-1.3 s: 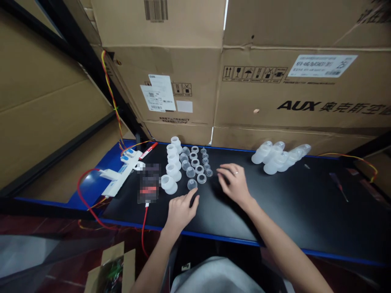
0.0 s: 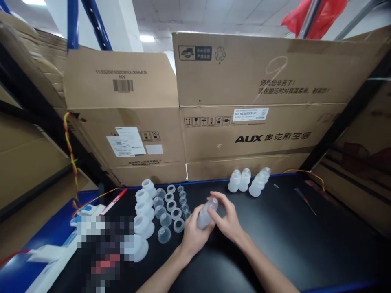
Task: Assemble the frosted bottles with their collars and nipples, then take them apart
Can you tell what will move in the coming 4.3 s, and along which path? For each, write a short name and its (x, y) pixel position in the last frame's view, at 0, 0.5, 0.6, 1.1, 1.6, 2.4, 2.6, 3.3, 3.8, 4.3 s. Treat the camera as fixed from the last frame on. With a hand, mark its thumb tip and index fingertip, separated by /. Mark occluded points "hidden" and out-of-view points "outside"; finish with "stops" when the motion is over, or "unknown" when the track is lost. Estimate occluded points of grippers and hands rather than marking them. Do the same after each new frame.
frosted bottle: (205, 217) (210, 232) (212, 242) (202, 223) (205, 228) (206, 226) (207, 224) (221, 252) (225, 249) (214, 240)
frosted collar ring: (211, 208) (215, 214) (222, 228) (205, 206) (211, 217) (213, 214) (214, 210) (231, 250) (235, 246) (223, 237)
clear nipple: hidden hidden (227, 220) (205, 197) (213, 211) (216, 208) (217, 205) (198, 215) (191, 216) (189, 222)
clear dome cap: (213, 203) (220, 203) (242, 186) (227, 192) (214, 198) stops
left hand: (213, 219)/(207, 206) (219, 233)/(218, 230) (221, 242)/(223, 228) (203, 210)/(208, 207) (214, 223)/(215, 210) (212, 224)/(217, 212) (215, 219)/(216, 208) (232, 268)/(227, 235) (234, 267)/(231, 248) (222, 249)/(219, 236)
right hand: (210, 207)/(210, 196) (227, 191)/(223, 189) (241, 183)/(237, 181) (209, 208)/(206, 196) (211, 208)/(213, 211) (215, 200)/(220, 207) (215, 198)/(221, 206) (200, 220)/(197, 203) (192, 224)/(188, 205) (198, 217)/(194, 205)

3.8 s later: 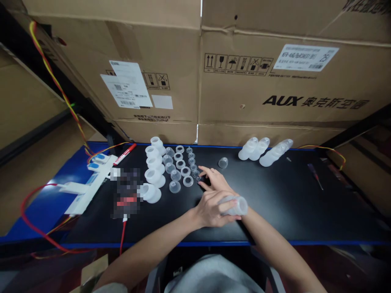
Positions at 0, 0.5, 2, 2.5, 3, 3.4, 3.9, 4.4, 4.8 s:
frosted bottle: (232, 206) (222, 198) (198, 264) outside (160, 244) (151, 213) (149, 202) stops
frosted collar ring: (242, 205) (231, 197) (204, 227) outside (207, 225) (194, 197) (190, 189) (188, 186) (188, 186)
clear dome cap: (223, 163) (223, 163) (223, 163) (223, 163) (223, 163) (223, 163) (223, 163) (216, 169) (210, 175)
left hand: (239, 220)/(238, 206) (229, 206)/(228, 196) (193, 225)/(212, 251) unknown
right hand: (200, 182)/(198, 167) (207, 177)/(204, 167) (202, 241)/(196, 228) outside (213, 255)/(202, 235) (196, 205)/(188, 196) (194, 204)/(189, 193) (211, 177)/(208, 162) (213, 179)/(213, 171)

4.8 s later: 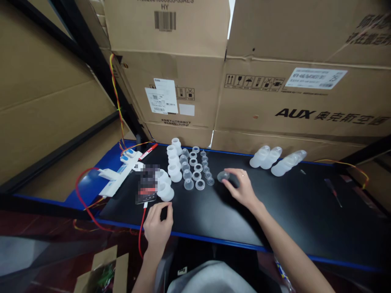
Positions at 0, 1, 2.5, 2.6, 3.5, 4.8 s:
clear dome cap: (222, 177) (186, 191) stops
frosted bottle: (269, 160) (269, 160) (229, 207) (218, 213) (194, 224) (204, 219)
frosted collar ring: (275, 153) (275, 153) (236, 199) (223, 203) (193, 212) (210, 213)
clear nipple: hidden hidden (242, 192) (228, 195) (192, 209) (217, 199)
clear dome cap: (278, 150) (278, 150) (275, 160) (267, 164) (191, 200) (191, 200)
left hand: (169, 205)/(170, 205) (172, 209)/(173, 208) (242, 220)/(237, 204) (229, 221)/(225, 204) (184, 219)/(193, 206) (211, 217)/(207, 204)
right hand: (224, 180)/(225, 172) (223, 173)/(224, 159) (288, 158)/(270, 152) unknown

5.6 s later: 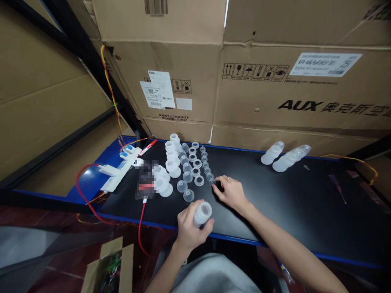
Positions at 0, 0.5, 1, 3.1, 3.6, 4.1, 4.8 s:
frosted bottle: (201, 216) (205, 216) (202, 226) hidden (161, 202) stops
frosted collar ring: (205, 210) (210, 210) (212, 220) (199, 185) stops
frosted bottle: (269, 156) (269, 156) (269, 156) (269, 156) (272, 155) (232, 181) (232, 189)
frosted collar ring: (277, 149) (277, 149) (277, 149) (277, 149) (277, 148) (240, 171) (239, 178)
clear dome cap: (280, 145) (280, 145) (280, 145) (280, 145) (281, 144) (244, 166) (244, 172)
left hand: (209, 216)/(204, 203) (211, 215)/(206, 203) (211, 233)/(207, 214) unknown
right hand: (214, 185)/(216, 182) (208, 223)/(208, 201) (210, 235)/(214, 212) (216, 186)/(212, 179) (267, 152)/(285, 143) (240, 173)/(245, 161) (245, 181)/(240, 166)

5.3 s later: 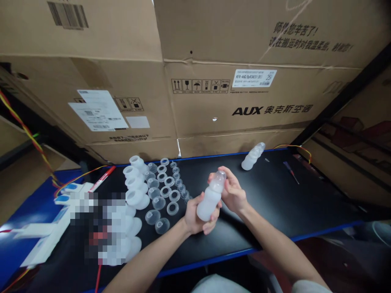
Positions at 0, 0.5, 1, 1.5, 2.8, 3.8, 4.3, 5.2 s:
frosted bottle: (208, 205) (207, 200) (207, 200) (215, 201) (217, 173) (190, 162) stops
frosted collar ring: (216, 186) (212, 182) (221, 169) (221, 168) (221, 166) (193, 151) (208, 187) (208, 188)
clear dome cap: (221, 177) (211, 174) (221, 164) (223, 164) (226, 160) (193, 147) (220, 184) (231, 185)
left hand: (204, 191)/(220, 206) (203, 190)/(220, 202) (202, 189)/(220, 199) (220, 209)/(216, 193) (211, 197)/(209, 183) (215, 201)/(217, 194) (211, 195)/(214, 192) (209, 193)/(203, 202)
right hand: (225, 182)/(218, 169) (219, 176)/(211, 163) (227, 167)/(220, 158) (225, 161)/(217, 163) (219, 169)/(221, 156) (192, 153)/(196, 143) (208, 191)/(211, 180) (208, 192)/(205, 183)

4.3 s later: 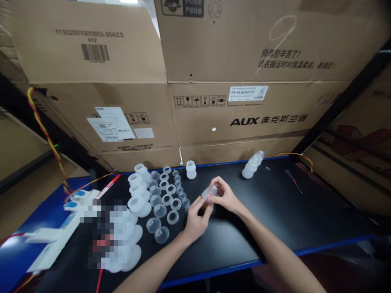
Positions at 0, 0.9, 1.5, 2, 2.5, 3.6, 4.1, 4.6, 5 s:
frosted collar ring: (207, 195) (205, 195) (195, 196) (204, 196) (215, 204) (203, 199) (214, 207) (216, 206) (217, 207)
clear dome cap: (213, 190) (225, 189) (202, 190) (218, 180) (202, 170) stops
clear nipple: hidden hidden (196, 194) (206, 192) (216, 200) (214, 192) (213, 172) (221, 169) (222, 172)
left hand: (211, 203)/(213, 200) (208, 201)/(202, 210) (203, 197)/(193, 208) (205, 196)/(208, 199) (216, 206)/(215, 208) (204, 200)/(203, 208) (209, 203)/(214, 212) (212, 205)/(217, 214) (213, 204)/(218, 213)
right hand: (207, 199)/(211, 188) (207, 199)/(204, 191) (212, 192)/(208, 184) (220, 184)/(220, 173) (212, 182)/(210, 174) (214, 187)/(221, 200) (209, 171)/(208, 174) (219, 172)/(219, 170) (221, 174)/(225, 176)

